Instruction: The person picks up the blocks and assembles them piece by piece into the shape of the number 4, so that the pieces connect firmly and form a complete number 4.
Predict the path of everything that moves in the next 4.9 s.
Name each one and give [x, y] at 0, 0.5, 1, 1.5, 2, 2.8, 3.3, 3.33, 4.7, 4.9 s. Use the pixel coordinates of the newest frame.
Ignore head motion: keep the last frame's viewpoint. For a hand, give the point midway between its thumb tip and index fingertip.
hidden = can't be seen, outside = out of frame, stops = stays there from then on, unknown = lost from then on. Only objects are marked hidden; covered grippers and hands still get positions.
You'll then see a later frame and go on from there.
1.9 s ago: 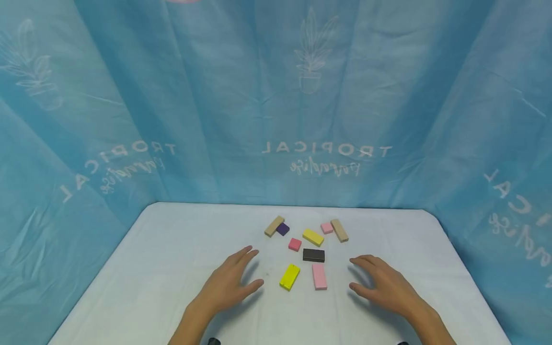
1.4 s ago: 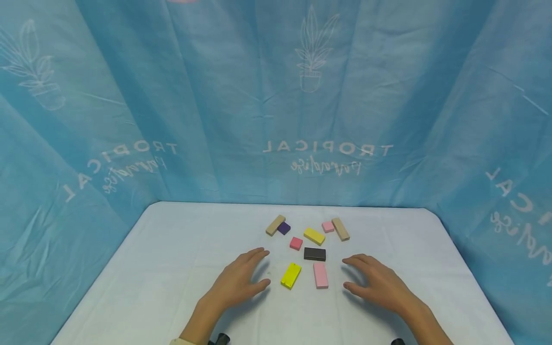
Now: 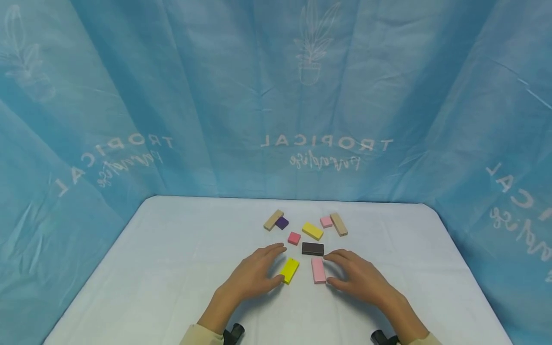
left hand: [280, 261] [286, 267] stops

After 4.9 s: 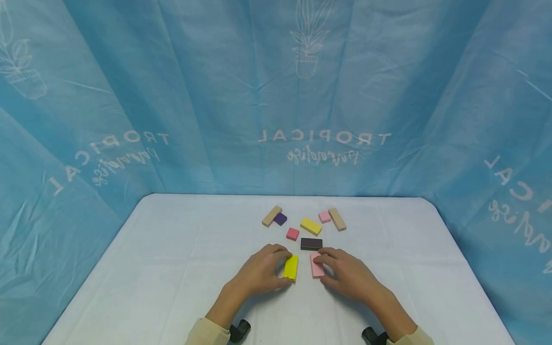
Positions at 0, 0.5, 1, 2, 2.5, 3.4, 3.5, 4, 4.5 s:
bright yellow rectangular block: [291, 268] [291, 271] [295, 281] [301, 298] stops
left hand: [286, 267] [286, 270] [290, 280] [296, 298] [296, 298] [299, 293] [299, 291] [298, 279] [292, 259]

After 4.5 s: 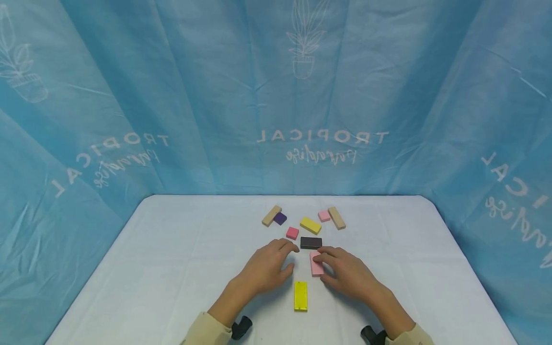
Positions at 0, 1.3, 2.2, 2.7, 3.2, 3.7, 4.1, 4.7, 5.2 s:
light pink rectangular block: [317, 265] [317, 265] [317, 265] [317, 265] [317, 265] [318, 264] [316, 264] [310, 266] [304, 268]
left hand: [291, 258] [287, 239] [288, 233] stops
right hand: [310, 269] [309, 269] [310, 268] [310, 268] [310, 268] [310, 268] [309, 267] [303, 269] [298, 272]

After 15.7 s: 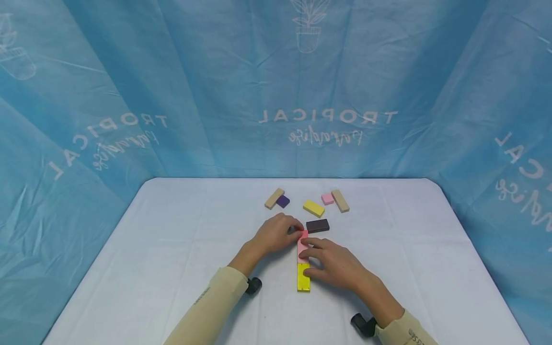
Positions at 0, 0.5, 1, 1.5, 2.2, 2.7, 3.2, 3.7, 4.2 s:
left hand: [297, 232] [297, 233] [297, 222] [299, 210] [307, 208] stops

